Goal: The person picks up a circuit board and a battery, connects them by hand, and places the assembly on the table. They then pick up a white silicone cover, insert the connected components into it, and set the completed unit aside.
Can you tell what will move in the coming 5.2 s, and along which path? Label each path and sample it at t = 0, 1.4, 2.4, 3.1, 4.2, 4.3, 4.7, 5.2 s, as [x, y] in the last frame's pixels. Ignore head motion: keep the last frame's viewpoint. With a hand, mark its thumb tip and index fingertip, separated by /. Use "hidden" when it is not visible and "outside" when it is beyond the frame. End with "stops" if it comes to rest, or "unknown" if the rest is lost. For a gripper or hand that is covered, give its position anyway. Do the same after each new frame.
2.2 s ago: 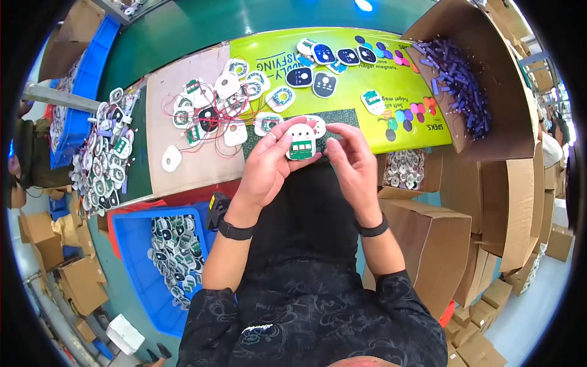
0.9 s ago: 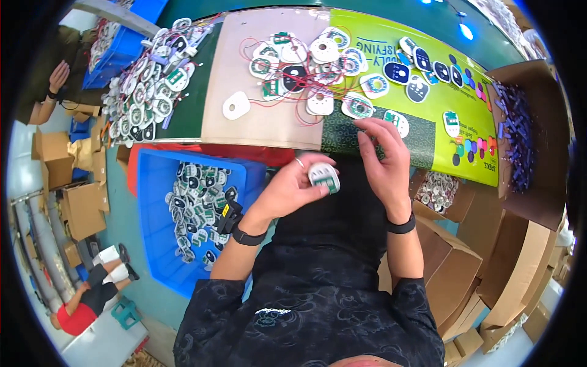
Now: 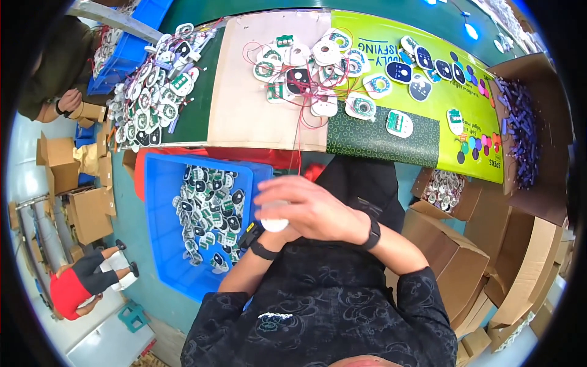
white circuit board with green connector panel: hidden [294, 165] hidden [405, 113] [423, 127] stops
white LED module with red wire: [274, 221] [315, 171] [377, 203] [440, 181] [421, 166] stops
left hand: [318, 202]/[323, 186] [291, 133]/[303, 143] [360, 186]/[360, 183] [414, 115]/[413, 99] [417, 123]/[423, 108] stops
right hand: [286, 222]/[264, 214] [322, 96]/[320, 90] [402, 125]/[369, 122] [457, 160]/[452, 152] [435, 136]/[439, 131] [435, 134]/[438, 130] stops

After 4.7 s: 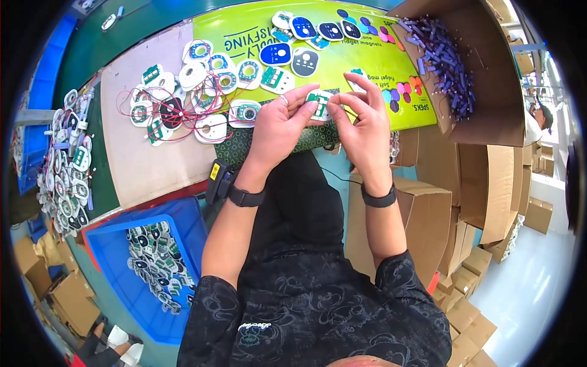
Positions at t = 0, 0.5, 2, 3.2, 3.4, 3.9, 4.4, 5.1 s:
left hand: [313, 102]/[317, 85] [312, 102]/[317, 86] [305, 104]/[307, 85] [322, 104]/[324, 101] [322, 105]/[323, 102] [319, 105]/[322, 105] [313, 101]/[314, 77] [310, 99]/[311, 79]
right hand: [333, 108]/[335, 100] [332, 106]/[334, 100] [413, 72]/[416, 66] [349, 107]/[346, 103] [337, 118]/[335, 105] [332, 114]/[335, 105] [333, 113]/[333, 104] [330, 111]/[328, 102]

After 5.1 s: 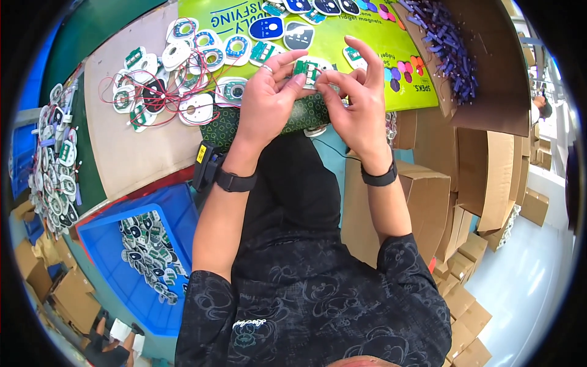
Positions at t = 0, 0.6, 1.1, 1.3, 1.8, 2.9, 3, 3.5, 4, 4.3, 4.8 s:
white circuit board with green connector panel: [311, 72] [310, 66] [377, 69] [405, 6] hidden hidden hidden outside outside hidden hidden
white LED module with red wire: [316, 130] [317, 130] [335, 144] [336, 142] outside outside outside outside outside outside [359, 95]
purple cylindrical battery: hidden [343, 94] [348, 125] [369, 82] hidden outside outside outside outside outside hidden
left hand: [304, 75]/[305, 53] [301, 68]/[304, 46] [362, 68]/[364, 40] outside unknown
right hand: [326, 88]/[324, 78] [318, 78]/[316, 70] [385, 72]/[377, 60] [379, 63]/[373, 55] [365, 68]/[367, 62] [357, 71]/[362, 66] [359, 73]/[364, 68] [358, 73]/[362, 67] [358, 72]/[362, 67] [365, 68]/[365, 62] outside

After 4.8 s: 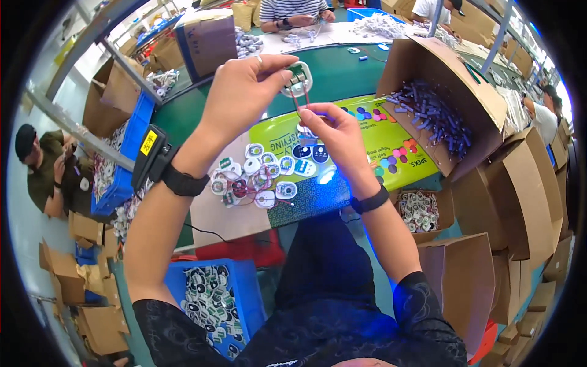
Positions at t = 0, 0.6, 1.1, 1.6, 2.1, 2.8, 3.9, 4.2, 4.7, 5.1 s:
white circuit board with green connector panel: [295, 79] [315, 133] [325, 147] [320, 147] [311, 148] [341, 177] hidden hidden hidden [336, 149]
white LED module with red wire: [327, 176] [332, 179] [330, 187] [324, 186] [381, 216] hidden hidden hidden hidden hidden
white LED module with red wire: hidden [231, 172] [231, 172] [231, 172] [231, 172] [231, 172] [231, 172] [231, 172] [193, 125] [280, 85]
left hand: [288, 72]/[291, 59] [306, 115]/[322, 117] [314, 130]/[331, 135] [302, 129]/[323, 136] [289, 130]/[318, 136] [354, 159]/[362, 174] [356, 155]/[365, 165] [361, 161]/[368, 171] [352, 154]/[362, 148] [342, 140]/[350, 133]
right hand: [307, 112]/[303, 110] [337, 140]/[332, 143] [341, 139]/[331, 145] [349, 143]/[339, 144] [437, 194]/[430, 195] [415, 187]/[414, 180] [247, 152]/[249, 143] [241, 163]/[246, 152] [204, 117]/[210, 107] [299, 81]/[306, 69]

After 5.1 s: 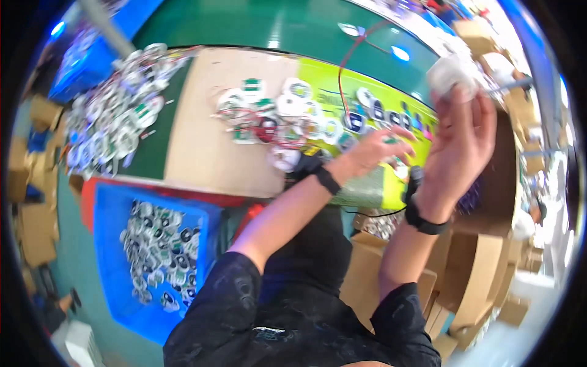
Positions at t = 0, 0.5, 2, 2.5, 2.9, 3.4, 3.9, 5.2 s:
white circuit board with green connector panel: [393, 147] [378, 141] [382, 138] [383, 139] [389, 140] [395, 139] [394, 139] [398, 136]
purple cylindrical battery: hidden [363, 164] [360, 169] [363, 165] [366, 162] [375, 162] stops
white LED module with red wire: [452, 78] [405, 176] [397, 178] [398, 178] [395, 177] stops
left hand: [408, 146]/[413, 141] [388, 115]/[400, 128] [397, 138]/[397, 142] [392, 124]/[395, 129] [386, 116]/[395, 127] [390, 132]/[392, 125] [390, 134]/[391, 125] [395, 133]/[396, 123]
right hand: [464, 91]/[469, 82] [410, 181]/[414, 175] [404, 151]/[405, 146] [405, 150]/[405, 146] [390, 146]/[388, 142] [402, 147]/[404, 144] [400, 146]/[401, 144] [406, 142]/[409, 139]

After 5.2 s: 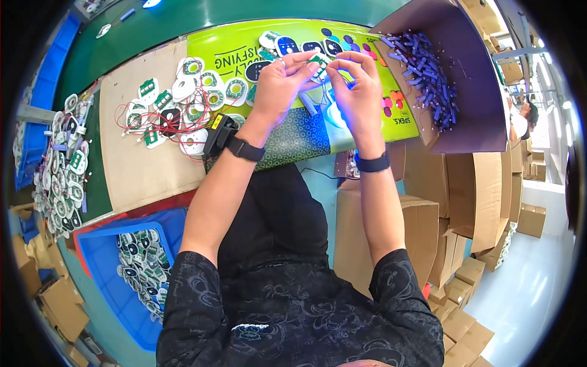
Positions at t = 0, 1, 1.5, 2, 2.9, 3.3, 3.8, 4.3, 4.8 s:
white circuit board with green connector panel: [320, 67] outside outside outside outside outside outside outside hidden
purple cylindrical battery: [308, 104] [360, 18] outside outside outside outside outside outside hidden
white LED module with red wire: [337, 114] [357, 62] outside outside outside outside hidden hidden hidden
white circuit board with green connector panel: [336, 99] [336, 99] [336, 99] [336, 99] [336, 99] [318, 129] [186, 216] [174, 207] [193, 165]
white LED module with ring board: [236, 91] [236, 91] [236, 91] [236, 91] [236, 91] [236, 91] [236, 91] [236, 91] [232, 58]
left hand: [315, 66]/[316, 55] outside outside outside [280, 71]/[287, 50] [264, 185]/[255, 157] [183, 214]/[183, 199] [173, 200]/[176, 190] [194, 157]/[199, 147]
right hand: [333, 71]/[336, 66] [374, 105]/[373, 100] [367, 111]/[367, 104] [368, 110]/[368, 104] [330, 105]/[347, 93] [314, 142]/[321, 116] [246, 155]/[237, 144] [229, 136]/[213, 120] [237, 64]/[230, 56]

